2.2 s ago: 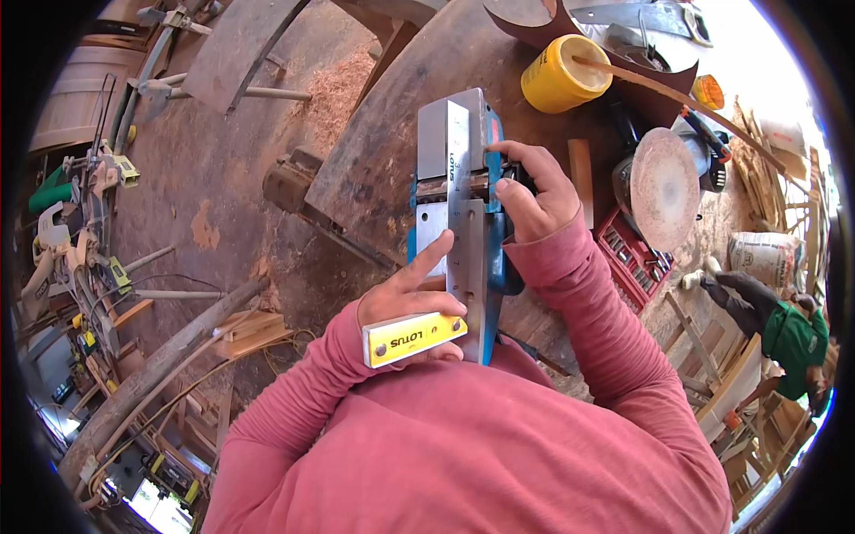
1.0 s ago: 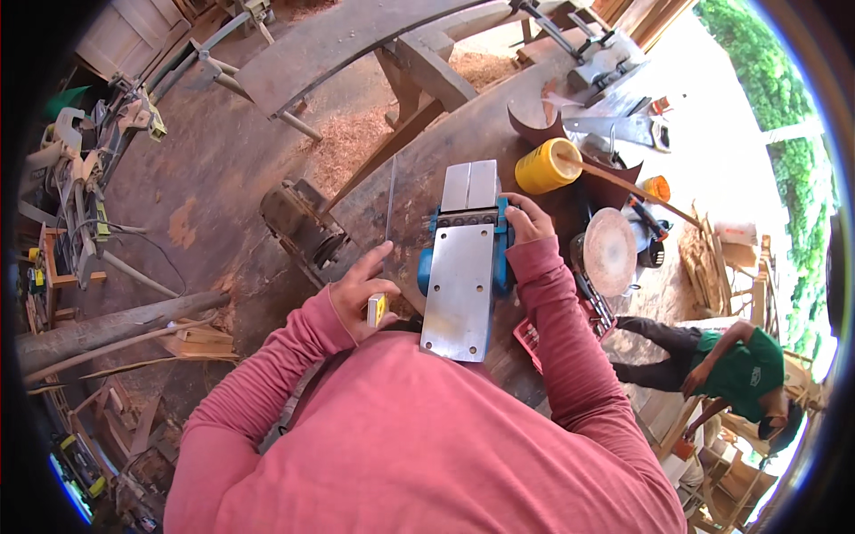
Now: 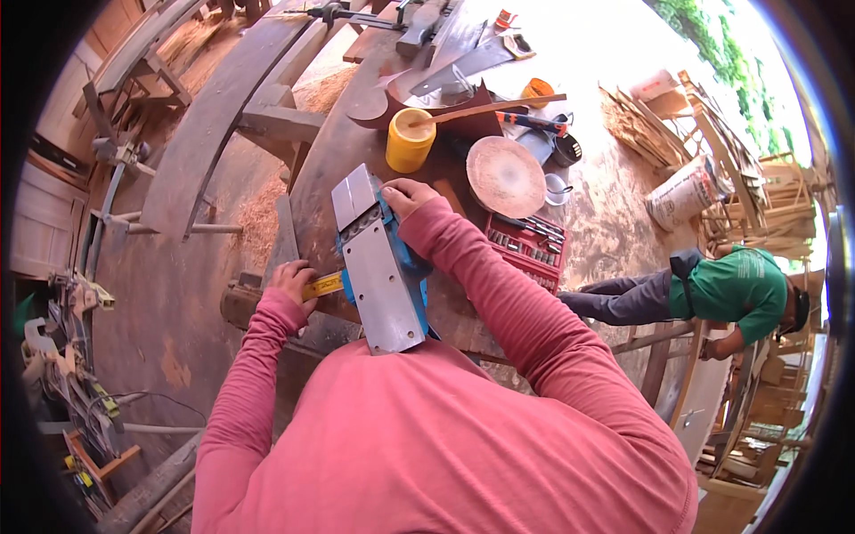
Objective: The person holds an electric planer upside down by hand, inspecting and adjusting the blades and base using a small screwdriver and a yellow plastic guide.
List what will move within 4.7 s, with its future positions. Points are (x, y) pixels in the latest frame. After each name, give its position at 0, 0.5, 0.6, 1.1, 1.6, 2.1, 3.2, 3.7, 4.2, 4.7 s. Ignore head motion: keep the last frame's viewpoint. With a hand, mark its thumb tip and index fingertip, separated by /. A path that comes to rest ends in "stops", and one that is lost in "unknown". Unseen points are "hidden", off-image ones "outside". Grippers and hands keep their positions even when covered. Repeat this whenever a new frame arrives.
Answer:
blue electric planer: (377, 259) (386, 250) (389, 248) (382, 253) (379, 245) (378, 237) stops
try square with yellow handle: (294, 267) (241, 305) (241, 305) (292, 276) (295, 290) (348, 265) (360, 269) stops
left hand: (312, 300)/(312, 277) outside outside (318, 313)/(312, 283) (315, 322)/(302, 295) (377, 324)/(351, 304) (377, 329)/(361, 260) stops
right hand: (386, 190)/(386, 190) (410, 203)/(408, 183) (411, 201)/(408, 181) (419, 207)/(405, 195) (410, 206)/(400, 186) (410, 219)/(395, 190) (400, 204)/(393, 185) stops

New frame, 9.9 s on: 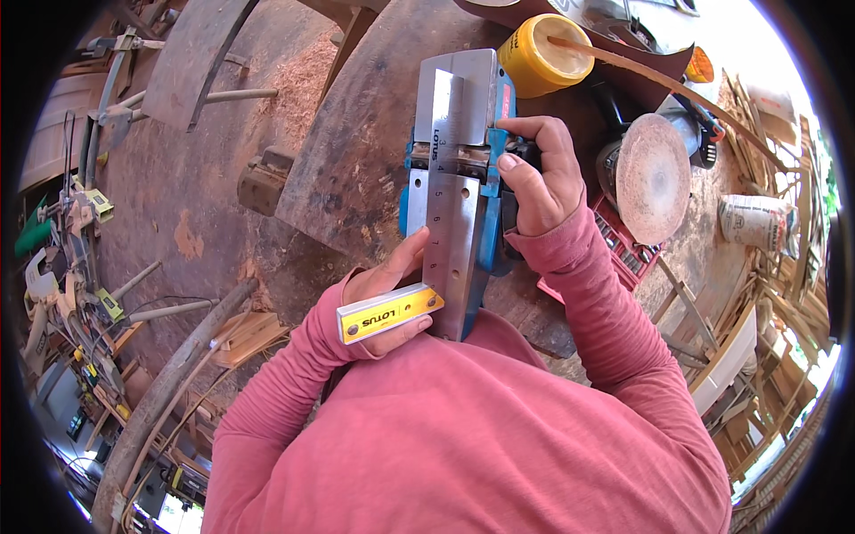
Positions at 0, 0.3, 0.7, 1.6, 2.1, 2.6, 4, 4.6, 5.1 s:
try square with yellow handle: (432, 264) (403, 279) (321, 288) (336, 287) (346, 280) (348, 283) (362, 284) (356, 285) (364, 280)
left hand: (418, 323)/(420, 225) (420, 321)/(421, 228) (406, 305)/(406, 242) stops

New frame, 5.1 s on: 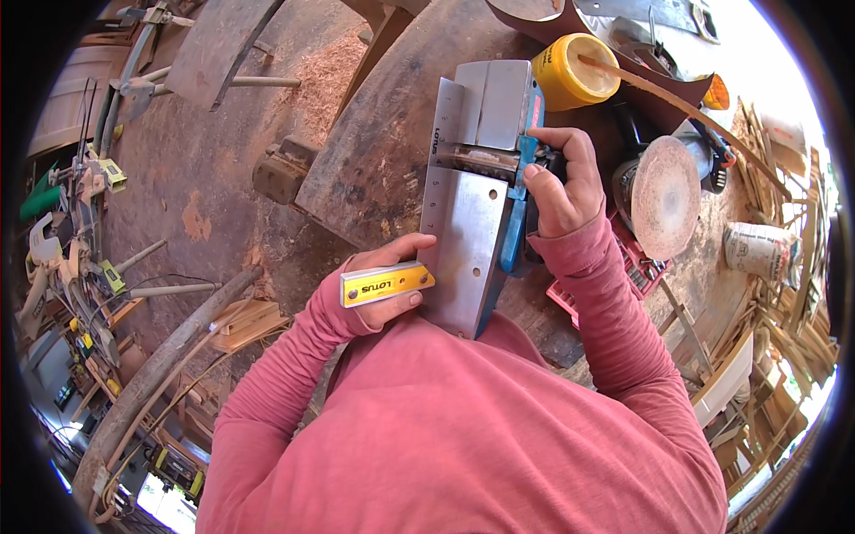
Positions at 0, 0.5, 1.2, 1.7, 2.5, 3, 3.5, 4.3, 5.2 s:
blue electric planer: (478, 196) (478, 196) (484, 190) (484, 176) (490, 260) (480, 271) (500, 275) (496, 279) (493, 282)
try square with yellow handle: (427, 250) (427, 248) (365, 182) (345, 158) (313, 201) stops
small dark screwdriver tool: hidden hidden hidden hidden hidden hidden (542, 178) (533, 216) (508, 229)
left hand: (420, 299)/(429, 239) (420, 299)/(429, 241) (375, 205)/(371, 184) (421, 182)/(410, 149) (440, 320)/(430, 316) (490, 215)/(434, 181) (485, 252)/(453, 168) (479, 254)/(447, 184) (477, 267)/(442, 191)
right hand: (535, 173)/(539, 139) (535, 169)/(538, 141) (529, 149)/(535, 125) (529, 127)/(533, 116) (527, 214)/(496, 191) (505, 148)/(504, 150) (545, 195)/(550, 178) (515, 227)/(515, 216) (496, 250)/(501, 218)

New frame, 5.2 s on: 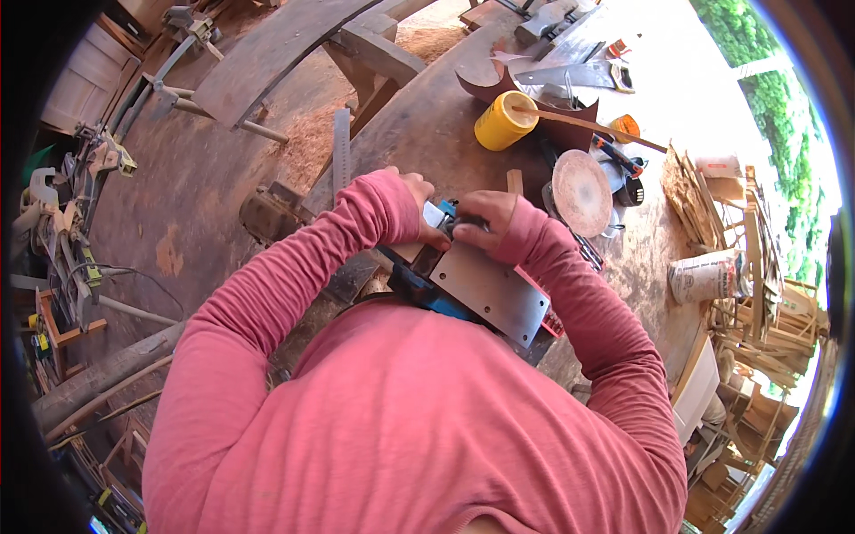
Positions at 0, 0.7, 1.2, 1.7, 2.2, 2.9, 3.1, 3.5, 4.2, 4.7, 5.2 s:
small dark screwdriver tool: (468, 220) (470, 215) (472, 211) hidden hidden (462, 222) (474, 218) (456, 229) (454, 228) (453, 228) (445, 229)
left hand: (445, 252)/(417, 204) (449, 252)/(407, 206) (442, 253)/(419, 202) (444, 260)/(423, 206) (445, 268)/(417, 211) (447, 245)/(424, 199) (454, 222)/(425, 203) (434, 234)/(402, 226) (408, 285)/(430, 228) (406, 281)/(425, 233) (416, 287)/(418, 236)
right hand: (460, 234)/(462, 216) (440, 239)/(463, 225) (461, 229)/(470, 214) (466, 252)/(471, 229) (445, 255)/(466, 235) (456, 236)/(474, 222) (467, 231)/(473, 213) (458, 240)/(454, 230) (451, 246)/(434, 230) (449, 243)/(442, 229) (442, 242)/(448, 233)

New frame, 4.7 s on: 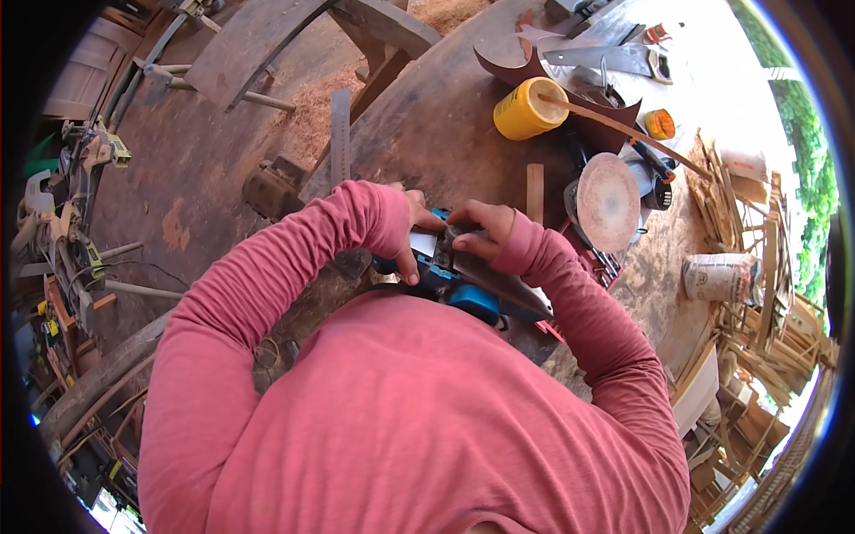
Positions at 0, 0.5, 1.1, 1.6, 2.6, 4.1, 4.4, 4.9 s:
blue electric planer: (457, 275) (455, 278) (446, 276) (459, 273) (453, 287) (471, 285) (473, 286) (459, 281)
left hand: (408, 285)/(433, 226) (418, 293)/(425, 231) (428, 294)/(419, 234) (427, 293)/(431, 228) (416, 307)/(416, 244) (444, 304)/(431, 243) (445, 305)/(457, 242) (444, 308)/(440, 245)
right hand: (457, 245)/(450, 227) (450, 243)/(457, 230) (446, 237)/(462, 238) (466, 250)/(456, 226) (433, 263)/(448, 244) (461, 274)/(453, 251) (457, 270)/(447, 247) (446, 266)/(451, 245)

